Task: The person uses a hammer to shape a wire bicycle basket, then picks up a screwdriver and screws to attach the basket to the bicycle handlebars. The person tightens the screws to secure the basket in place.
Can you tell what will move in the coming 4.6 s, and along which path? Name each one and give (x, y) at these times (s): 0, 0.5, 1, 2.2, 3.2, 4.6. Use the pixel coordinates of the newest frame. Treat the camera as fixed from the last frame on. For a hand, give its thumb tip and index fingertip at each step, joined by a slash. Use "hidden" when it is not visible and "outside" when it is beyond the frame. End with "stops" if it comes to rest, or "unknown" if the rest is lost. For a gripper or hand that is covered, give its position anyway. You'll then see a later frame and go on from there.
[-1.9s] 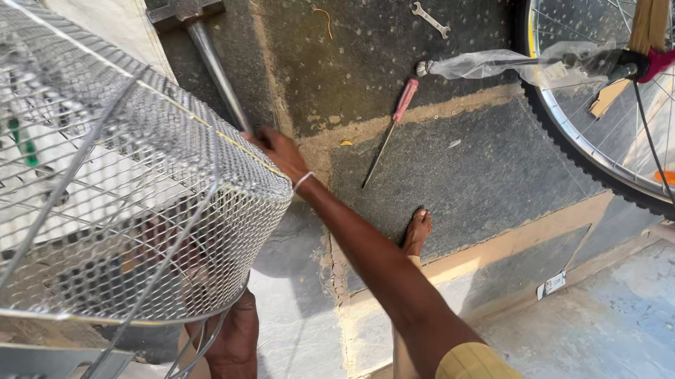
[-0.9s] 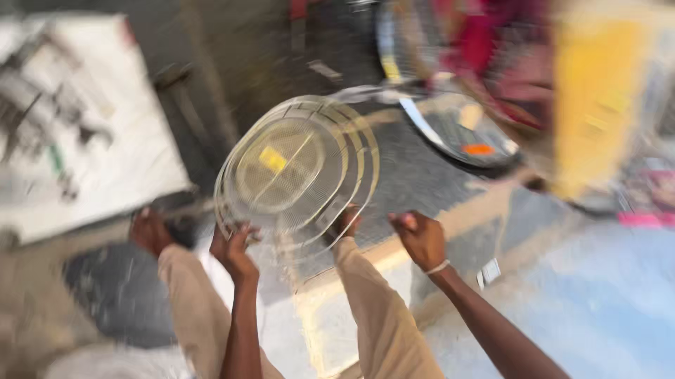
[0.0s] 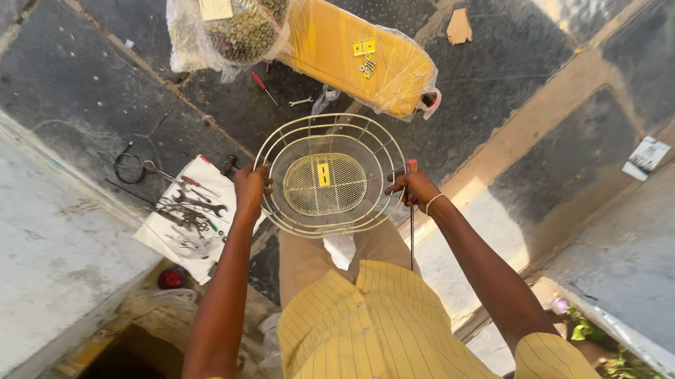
wire bicycle basket: (329, 177) (306, 135) (297, 119) (292, 147) (279, 156) (276, 143)
pink-handled screwdriver: (412, 205) (369, 194) (346, 189) (344, 218) (331, 231) (333, 222)
small metal mounting plates: (364, 47) (364, 47) (364, 47) (364, 47) (364, 47) (329, 37)
small screws: (367, 68) (367, 68) (367, 68) hidden (271, 134) hidden
left hand: (266, 162)/(271, 159) (254, 71)/(259, 80) (266, 59)/(269, 44) (348, 65)/(374, 48) (279, 126)/(287, 120) (340, 3)/outside
right hand: (390, 183)/(385, 179) (357, 172)/(360, 176) (339, 169)/(339, 165) (331, 193)/(336, 190) (322, 204)/(325, 201) (321, 198)/(323, 198)

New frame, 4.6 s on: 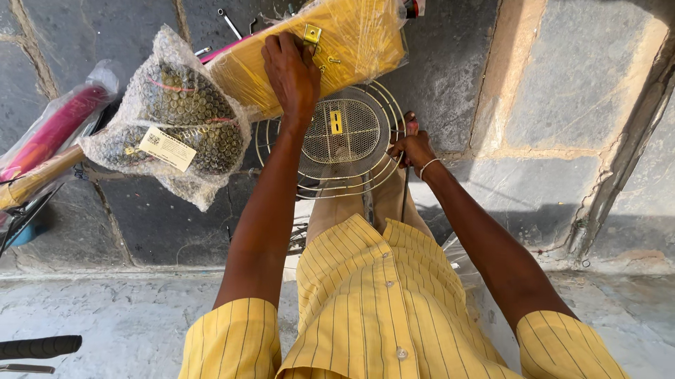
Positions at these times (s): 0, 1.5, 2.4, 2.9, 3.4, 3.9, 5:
wire bicycle basket: (335, 137) (337, 137) (341, 141) (342, 142) (339, 158) (324, 232) (178, 334)
pink-handled screwdriver: (409, 160) (409, 162) (413, 165) (413, 164) (426, 170) (394, 191) (185, 215)
small metal mounting plates: (311, 37) (343, 112) stops
small washers and nuts: (323, 68) (323, 68) (328, 68) (78, 193) outside stops
left hand: (309, 35)/(297, 33) (319, 136)/(322, 128) (333, 60)/(326, 56) (327, 127)/(321, 124) (306, 188)/(275, 174) (334, 283)/(325, 278) (217, 359)/(218, 357)
right hand: (390, 148)/(391, 146) (391, 150)/(392, 146) (394, 152)/(394, 148) (394, 153)/(398, 149) (407, 161)/(404, 153) (370, 195)/(363, 190) (188, 232)/(195, 215)

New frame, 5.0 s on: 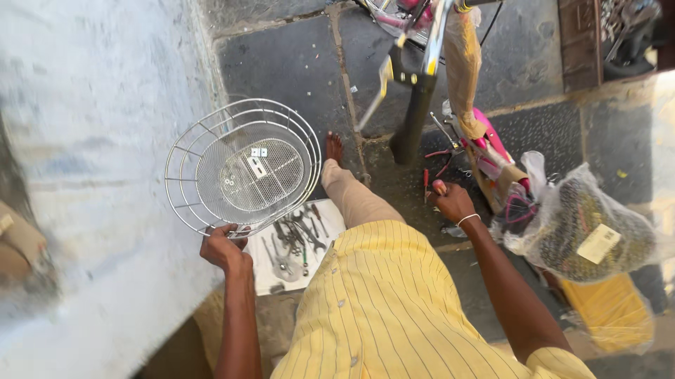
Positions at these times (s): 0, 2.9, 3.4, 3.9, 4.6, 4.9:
wire bicycle basket: (246, 168) outside outside outside outside outside
pink-handled screwdriver: (440, 189) outside outside outside outside outside
right hand: (421, 192)/(435, 195) outside outside outside outside outside

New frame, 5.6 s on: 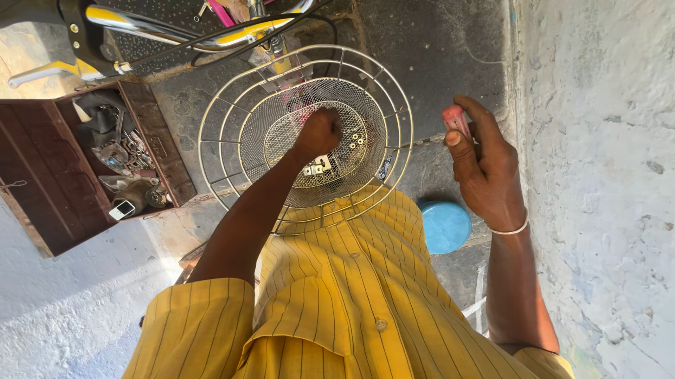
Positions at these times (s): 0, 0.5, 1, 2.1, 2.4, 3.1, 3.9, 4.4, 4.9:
pink-handled screwdriver: (457, 122) (460, 126) (461, 131) (390, 132) (419, 132) (387, 156) (380, 149) (386, 143) (383, 156)
small screws: hidden (333, 129) hidden (331, 126) hidden hidden (324, 155) (341, 147) (339, 158)
left hand: (337, 129)/(338, 127) (335, 136)/(335, 130) (343, 146)/(349, 135) (327, 114)/(337, 107) (334, 143)/(343, 134) (360, 152)/(357, 157) (326, 147)/(342, 124) (331, 143)/(339, 136) (334, 151)/(341, 150)
right hand: (447, 133)/(456, 100) (451, 136)/(456, 107) (454, 143)/(456, 117) (366, 135)/(373, 133) (387, 129)/(396, 127) (361, 160)/(359, 145) (360, 155)/(357, 147) (353, 155)/(354, 148) (348, 165)/(348, 157)

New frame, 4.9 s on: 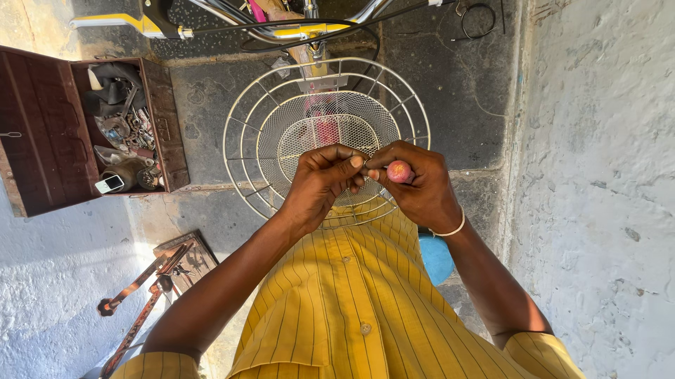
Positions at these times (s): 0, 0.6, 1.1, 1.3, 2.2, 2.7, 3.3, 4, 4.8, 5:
wire bicycle basket: (326, 137) (326, 137) (326, 137) (326, 137) (326, 143) (327, 146) (325, 149) (325, 152) (337, 162) (343, 167)
pink-handled screwdriver: (401, 173) (379, 194) (367, 181) (397, 163) (438, 116) (432, 122) (432, 129) (418, 137) (392, 133) (386, 120)
small screws: (364, 166) (352, 150) (326, 129) (315, 103) hidden hidden hidden hidden hidden hidden
left hand: (356, 161)/(362, 162) (342, 148)/(347, 151) (319, 125)/(318, 126) (317, 103)/(313, 103) (308, 100)/(309, 94) (305, 100)/(311, 96) (302, 96)/(306, 94) (313, 102)/(299, 91) (195, 85)/(205, 83) (235, 72)/(245, 74)
right hand: (368, 175)/(370, 168) (356, 198)/(348, 178) (349, 180)/(361, 174) (378, 162)/(387, 158) (427, 116)/(434, 120) (424, 125)/(431, 128) (421, 130)/(427, 135) (405, 134)/(410, 129) (352, 129)/(345, 89) (346, 118)/(344, 99)

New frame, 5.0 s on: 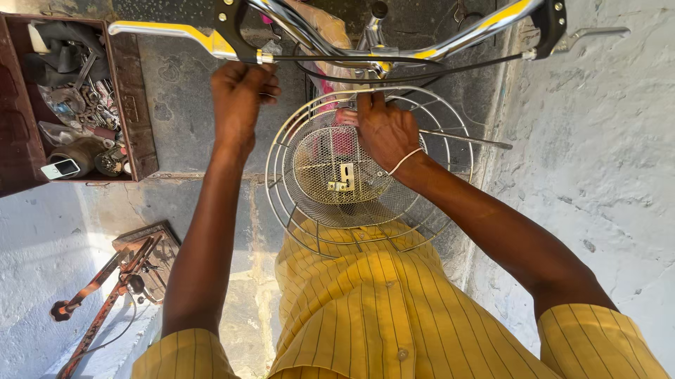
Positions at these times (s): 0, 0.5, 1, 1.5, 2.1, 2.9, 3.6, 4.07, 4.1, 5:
wire bicycle basket: (361, 171) (366, 179) (366, 178) (367, 178) (370, 175) (374, 157) stops
pink-handled screwdriver: (409, 128) (416, 130) (416, 131) (417, 130) (418, 127) (520, 131) (575, 201) (571, 204) (571, 204) (465, 194)
left hand: (263, 66)/(272, 69) (359, 96)/(362, 90) (358, 97)/(363, 90) (357, 95)/(364, 92) (352, 94)/(350, 85) (198, 135)/(197, 144) (351, 161)/(359, 153) (364, 169)/(367, 164) (364, 169)/(366, 163) (436, 163)/(437, 166)
right hand: (368, 122)/(370, 104) (375, 124)/(379, 113) (374, 124)/(380, 115) (373, 123)/(380, 115) (377, 125)/(381, 109) (496, 131)/(515, 114) (557, 179)/(557, 189) (552, 183)/(554, 192) (553, 183)/(555, 191) (444, 185)/(450, 166)

